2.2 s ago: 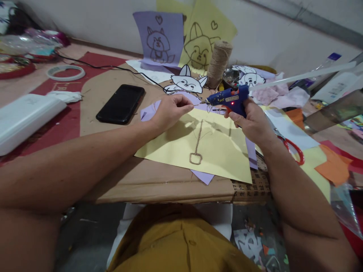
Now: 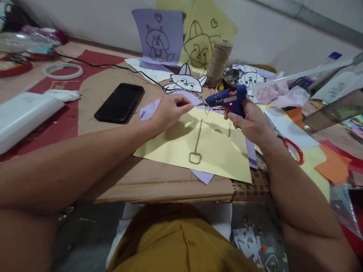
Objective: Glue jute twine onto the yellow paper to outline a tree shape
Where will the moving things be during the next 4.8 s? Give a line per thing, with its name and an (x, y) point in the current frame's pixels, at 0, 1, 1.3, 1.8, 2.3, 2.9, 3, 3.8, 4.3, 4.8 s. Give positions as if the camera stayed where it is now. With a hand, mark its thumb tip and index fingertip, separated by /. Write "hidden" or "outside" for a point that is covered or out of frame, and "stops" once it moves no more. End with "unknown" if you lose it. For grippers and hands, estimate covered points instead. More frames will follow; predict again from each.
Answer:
blue hot glue gun: (230, 99) (230, 99) (232, 98) (233, 98) (251, 94) (247, 107) (252, 112) stops
right hand: (225, 116)/(227, 109) (224, 115)/(226, 108) (226, 115)/(228, 107) (227, 114)/(229, 106) (240, 103)/(243, 105) (242, 107)/(249, 104) (236, 106)/(242, 100) (219, 95)/(216, 98) (200, 107)/(200, 104) (200, 109)/(202, 109)

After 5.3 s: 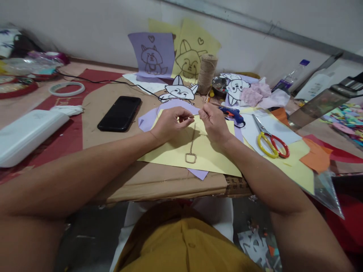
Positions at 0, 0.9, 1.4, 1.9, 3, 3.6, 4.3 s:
short piece of jute twine: (196, 115) (196, 115) (196, 114) (195, 117) (196, 125) (200, 115) (205, 123)
left hand: (192, 120)/(192, 120) (192, 116)/(192, 119) (190, 116)/(190, 119) (192, 118)/(192, 119) (193, 123)/(191, 121) (203, 114)/(199, 123) (202, 123)/(195, 128)
right hand: (198, 107)/(205, 118) (198, 108)/(204, 119) (205, 102)/(204, 107) (198, 117)/(197, 120) (198, 135)/(200, 134) (196, 116)/(208, 117) (197, 121)/(189, 104)

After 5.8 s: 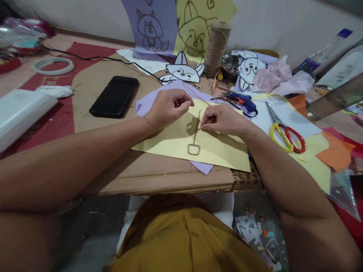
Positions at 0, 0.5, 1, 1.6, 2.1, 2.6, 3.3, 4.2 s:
blue hot glue gun: (242, 100) (242, 100) (242, 100) (242, 100) (242, 100) (242, 100) (242, 100) (259, 66)
short piece of jute twine: (199, 129) (199, 127) (202, 126) (204, 125) (204, 125) (204, 124) (197, 96) (192, 100)
left hand: (188, 106)/(192, 110) (187, 131)/(196, 136) (188, 130)/(197, 136) (190, 131)/(196, 138) (189, 130)/(196, 137) (193, 125)/(201, 128) (196, 89)/(191, 93) (190, 87)/(185, 92)
right hand: (202, 129)/(202, 130) (204, 127)/(203, 129) (207, 123)/(206, 124) (210, 124)/(209, 125) (210, 122)/(208, 122) (208, 122)/(207, 121) (251, 85)/(249, 88) (251, 90)/(254, 80)

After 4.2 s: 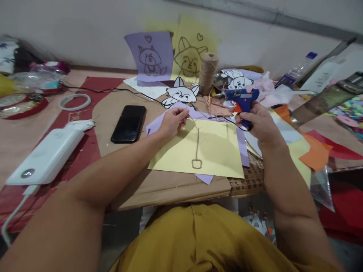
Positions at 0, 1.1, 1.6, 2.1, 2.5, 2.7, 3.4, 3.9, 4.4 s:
blue hot glue gun: (243, 98) (219, 133) (220, 133) (220, 134) (219, 134) (219, 134) (222, 131) stops
right hand: (239, 115)/(241, 106) (223, 142)/(223, 141) (222, 143)/(225, 141) (222, 142)/(224, 141) (222, 143)/(224, 142) (223, 142)/(222, 141) (225, 140)/(223, 137) stops

